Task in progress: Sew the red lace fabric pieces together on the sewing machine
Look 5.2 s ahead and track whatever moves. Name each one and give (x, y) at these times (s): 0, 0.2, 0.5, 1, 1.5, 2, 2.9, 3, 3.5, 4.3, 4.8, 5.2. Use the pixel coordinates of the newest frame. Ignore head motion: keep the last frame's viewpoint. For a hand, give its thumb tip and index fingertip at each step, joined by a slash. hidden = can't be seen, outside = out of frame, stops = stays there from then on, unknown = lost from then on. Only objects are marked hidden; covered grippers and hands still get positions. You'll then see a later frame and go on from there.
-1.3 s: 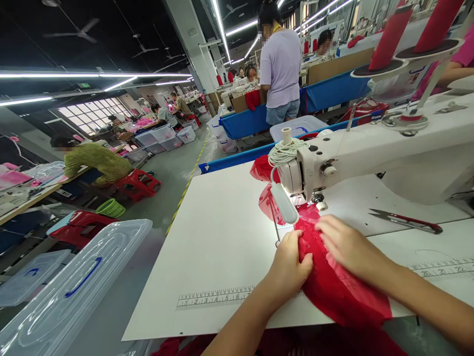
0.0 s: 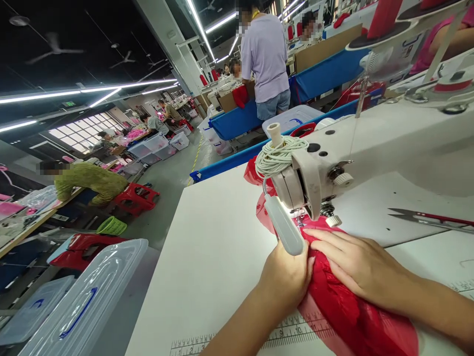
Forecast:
red lace fabric: (339, 295) (337, 295) (337, 294) (339, 296) (340, 300) (346, 299) (346, 291) (348, 291) (348, 289) (342, 278) stops
left hand: (308, 255)/(310, 249) (301, 255)/(311, 245) (298, 254)/(309, 241) (300, 252)/(308, 241) (300, 252)/(308, 241) (336, 271)/(310, 237) (335, 282)/(316, 245) (340, 290)/(316, 245) (347, 299)/(316, 242) (339, 282)/(313, 241) (330, 275)/(313, 245) (344, 294)/(314, 243)
right hand: (333, 254)/(309, 246) (333, 253)/(310, 246) (331, 250)/(313, 245) (330, 248)/(311, 242) (330, 246)/(307, 238) (329, 244)/(306, 235) (338, 250)/(318, 254) (337, 251)/(319, 253) (335, 249)/(318, 249) (321, 249)/(308, 237) (333, 248)/(318, 251) (334, 248)/(321, 251)

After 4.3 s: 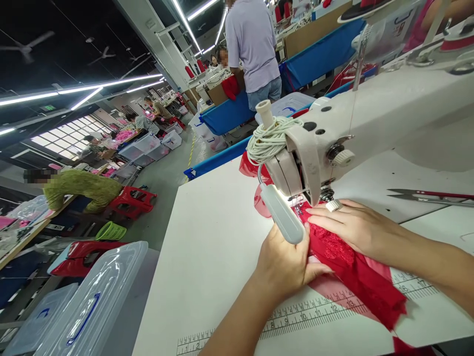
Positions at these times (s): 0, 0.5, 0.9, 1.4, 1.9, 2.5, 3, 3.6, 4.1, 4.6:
red lace fabric: (344, 263) (346, 265) (344, 263) (340, 259) (334, 254) (344, 269) (344, 265) (365, 285) (373, 286) (367, 270)
left hand: (341, 267)/(313, 228) (332, 261)/(313, 233) (347, 278)/(314, 230) (337, 269)/(311, 226) (326, 259)/(305, 228) (312, 267)/(311, 281) (315, 246)/(312, 254) (304, 228)/(309, 237) (313, 236)/(306, 233) (320, 235)/(305, 234)
right hand: (321, 235)/(308, 225) (333, 234)/(318, 238) (334, 233)/(321, 237) (334, 229)/(317, 232) (329, 226)/(314, 227) (345, 237)/(328, 247) unknown

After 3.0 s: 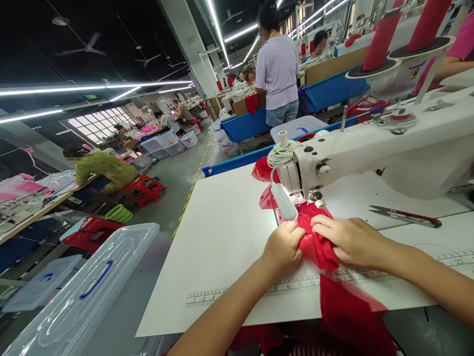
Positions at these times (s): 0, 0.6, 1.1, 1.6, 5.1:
red lace fabric: (324, 253) (336, 266) (341, 266) (339, 255) (328, 251)
left hand: (305, 236)/(302, 244) (298, 222)/(300, 229) (304, 229)/(299, 226) (309, 229)/(298, 227) (324, 258)/(309, 231)

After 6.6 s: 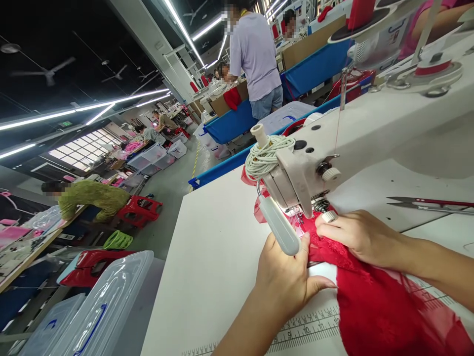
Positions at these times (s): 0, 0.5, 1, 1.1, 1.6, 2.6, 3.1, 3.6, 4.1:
red lace fabric: (359, 283) (359, 284) (358, 282) (358, 282) (359, 281) (361, 282) (368, 296) (365, 303) (348, 302)
left hand: (346, 285)/(309, 233) (344, 284)/(309, 236) (346, 292)/(311, 236) (348, 293)/(311, 242) (347, 291)/(312, 238) (337, 273)/(310, 232) (295, 247)/(310, 230) (300, 247)/(315, 242) (314, 250)/(313, 263)
right hand: (334, 228)/(330, 244) (330, 226)/(334, 244) (334, 226)/(331, 243) (331, 226)/(334, 243) (333, 222)/(339, 240) (332, 222)/(329, 237) (320, 240)/(328, 246) (321, 244)/(317, 239) (328, 245)/(321, 243)

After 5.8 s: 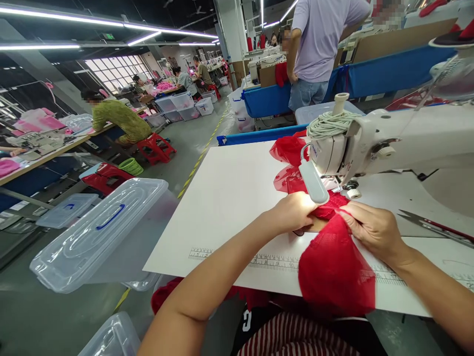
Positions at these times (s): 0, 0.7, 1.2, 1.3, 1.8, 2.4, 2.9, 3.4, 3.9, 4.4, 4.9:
left hand: (307, 218)/(309, 217) (315, 216)/(312, 215) (313, 208)/(311, 218) (311, 203)/(308, 213) (317, 208)/(311, 210) (308, 217)/(306, 227) (313, 222)/(321, 219) (307, 221)/(318, 215) (307, 222)/(317, 218) (303, 217)/(315, 214) (308, 215)/(318, 213)
right hand: (340, 211)/(344, 224) (341, 211)/(337, 217) (335, 212)/(330, 212) (338, 206)/(335, 207) (352, 207)/(341, 207) (340, 219)/(322, 213) (337, 214)/(324, 219) (339, 217)/(328, 222) (339, 219)/(325, 221) (344, 213)/(329, 216) (345, 218)/(329, 221)

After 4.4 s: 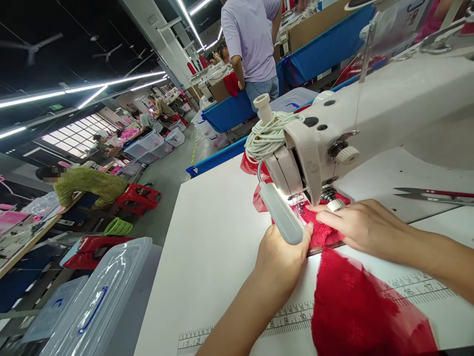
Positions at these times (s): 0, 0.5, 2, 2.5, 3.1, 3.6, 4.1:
red lace fabric: (344, 279) (346, 278) (349, 283) (345, 281) (344, 282) (350, 283) (353, 285)
left hand: (297, 240)/(310, 230) (301, 240)/(312, 231) (301, 232)/(307, 234) (308, 229)/(311, 233) (318, 246)/(316, 235) (367, 278)/(321, 236) (352, 262)/(313, 223)

